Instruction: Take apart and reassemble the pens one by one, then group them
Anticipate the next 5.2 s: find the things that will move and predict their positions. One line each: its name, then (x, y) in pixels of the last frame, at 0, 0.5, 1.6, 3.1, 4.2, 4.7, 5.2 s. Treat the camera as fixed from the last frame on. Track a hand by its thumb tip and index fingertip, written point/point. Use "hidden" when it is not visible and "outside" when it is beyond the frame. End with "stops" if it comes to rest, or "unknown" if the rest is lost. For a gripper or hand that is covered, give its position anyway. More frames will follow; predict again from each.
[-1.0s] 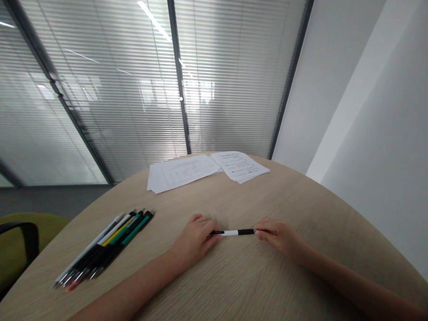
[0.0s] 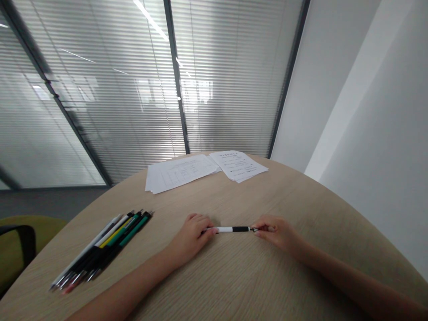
white pen with black grip: (225, 229) (222, 226) (222, 225) (230, 241) (216, 229) (231, 239) (209, 217)
thin black ink refill: (252, 229) (248, 227) (250, 226) (240, 234) (218, 219) (235, 230) (238, 232)
left hand: (217, 231)/(214, 236) (212, 228)/(213, 227) (213, 224)/(213, 226) (221, 221)/(227, 224) (216, 223)/(220, 219) (228, 232)/(234, 228) (198, 206)/(203, 204)
right hand: (256, 233)/(252, 233) (259, 227)/(255, 228) (257, 228)/(255, 230) (251, 239)/(254, 250) (250, 244)/(242, 242) (246, 238)/(249, 251) (254, 236)/(251, 238)

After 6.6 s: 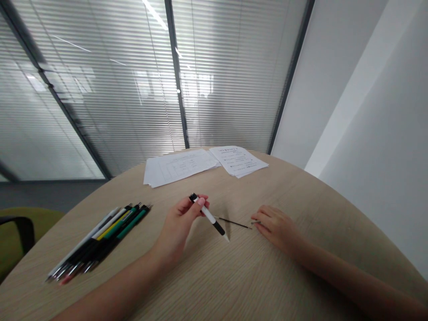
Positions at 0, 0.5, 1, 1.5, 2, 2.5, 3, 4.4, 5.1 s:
white pen with black grip: (207, 214) (207, 212) (210, 216) (214, 221) (215, 221) (214, 220) (217, 225) (235, 249) (242, 259)
small white plastic tube: (227, 239) (228, 252) (228, 252) (230, 255) (242, 265) (248, 258) (254, 249) (261, 266) hidden
left hand: (204, 200)/(207, 200) (195, 199)/(200, 199) (198, 202)/(203, 202) (205, 208)/(208, 210) (205, 208)/(208, 210) (205, 207)/(208, 210) (210, 214)/(211, 212) (226, 236)/(226, 232) (224, 226)/(227, 218)
right hand: (257, 223)/(253, 223) (258, 224)/(252, 223) (253, 234)/(246, 236) (238, 262)/(230, 265) (247, 259)/(231, 260) (245, 263)/(247, 269) (263, 259)/(262, 261) (257, 264)/(250, 259) (261, 271)/(251, 269)

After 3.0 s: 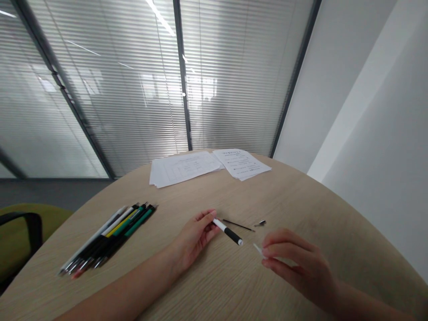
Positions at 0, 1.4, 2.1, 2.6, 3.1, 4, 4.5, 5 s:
white pen with black grip: (221, 226) (239, 250) (248, 258) (243, 251) (217, 216) (216, 218) (213, 215) (213, 215)
thin black ink refill: (238, 225) (238, 225) (238, 225) (238, 225) (237, 224) (244, 240) (253, 218) (254, 215)
small white plastic tube: (259, 250) (264, 268) hidden hidden hidden hidden hidden hidden
left hand: (214, 215)/(216, 213) (231, 237)/(230, 233) (229, 227)/(231, 219) (241, 253)/(251, 250) (214, 218)/(220, 217) (214, 219)/(218, 218) (212, 218)/(214, 216) (210, 217)/(214, 216)
right hand: (268, 259)/(267, 262) (262, 264)/(255, 259) (266, 271)/(256, 268) (258, 257)/(253, 252) (253, 230)/(251, 231) (257, 234)/(257, 240) (271, 222)/(268, 226) (273, 218)/(271, 221)

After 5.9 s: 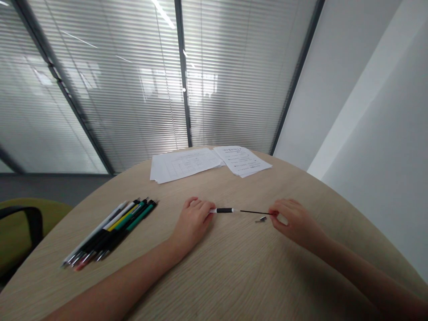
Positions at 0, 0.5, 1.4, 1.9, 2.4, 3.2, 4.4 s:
white pen with black grip: (213, 211) (226, 225) (225, 221) (225, 222) (226, 225) (229, 229) (225, 224)
thin black ink refill: (255, 212) (254, 229) (250, 218) (252, 222) (253, 224) hidden hidden
left hand: (211, 213)/(214, 212) (221, 224)/(226, 226) (224, 222)/(227, 222) (223, 223)/(227, 224) (223, 225)/(228, 225) (227, 228)/(231, 230) (223, 225)/(227, 225)
right hand: (273, 214)/(272, 218) (260, 230)/(257, 230) (262, 220)/(259, 224) (268, 223)/(264, 226) (267, 227)/(262, 229) (261, 232)/(257, 227) (268, 217)/(262, 218)

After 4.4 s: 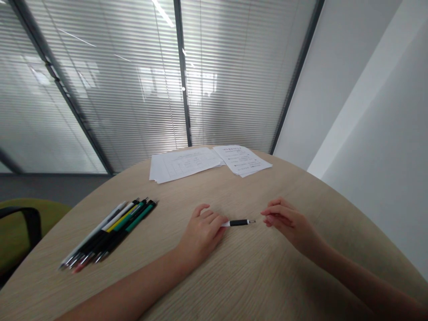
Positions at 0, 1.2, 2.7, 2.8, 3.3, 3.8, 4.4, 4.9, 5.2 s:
white pen with black grip: (225, 224) (229, 229) (230, 231) (231, 231) (234, 236) (231, 231) (231, 231) (231, 231) (234, 235)
metal pen tip cone: (265, 218) (259, 228) (258, 234) (258, 233) (258, 233) (258, 233) (259, 233) (259, 233) hidden
left hand: (223, 225)/(227, 225) (227, 228)/(230, 230) (228, 230)/(230, 233) (228, 230)/(230, 232) (230, 235)/(233, 235) (226, 230)/(230, 232) (227, 231)/(230, 232) (226, 231)/(230, 233) (228, 236)/(233, 236)
right hand: (268, 217)/(263, 218) (261, 230)/(254, 228) (254, 240)/(255, 236) (254, 240)/(254, 235) (257, 233)/(259, 247) (256, 237)/(256, 234) (259, 236)/(257, 236) (257, 238)/(256, 236) (260, 233)/(263, 247)

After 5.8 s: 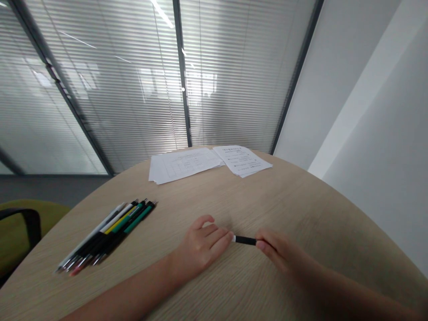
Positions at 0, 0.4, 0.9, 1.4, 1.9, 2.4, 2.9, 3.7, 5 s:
white pen with black grip: (233, 238) (236, 230) (233, 222) (210, 219) (208, 223) (208, 221) (209, 224) (223, 236) (281, 222)
metal pen tip cone: hidden hidden hidden (234, 249) (230, 248) (229, 248) (230, 251) (236, 276) (247, 219)
left hand: (226, 240)/(234, 239) (227, 235)/(234, 226) (205, 200)/(229, 209) (191, 191)/(204, 215) (192, 195)/(196, 216) (190, 192)/(198, 216) (192, 195)/(195, 218) (203, 198)/(225, 216) (218, 213)/(223, 214)
right hand: (257, 243)/(262, 254) (258, 227)/(266, 244) (255, 237)/(256, 242) (255, 245)/(247, 235) (258, 236)/(249, 230) (257, 238)/(248, 233) (257, 238)/(248, 235) (250, 258)/(243, 271) (260, 217)/(266, 221)

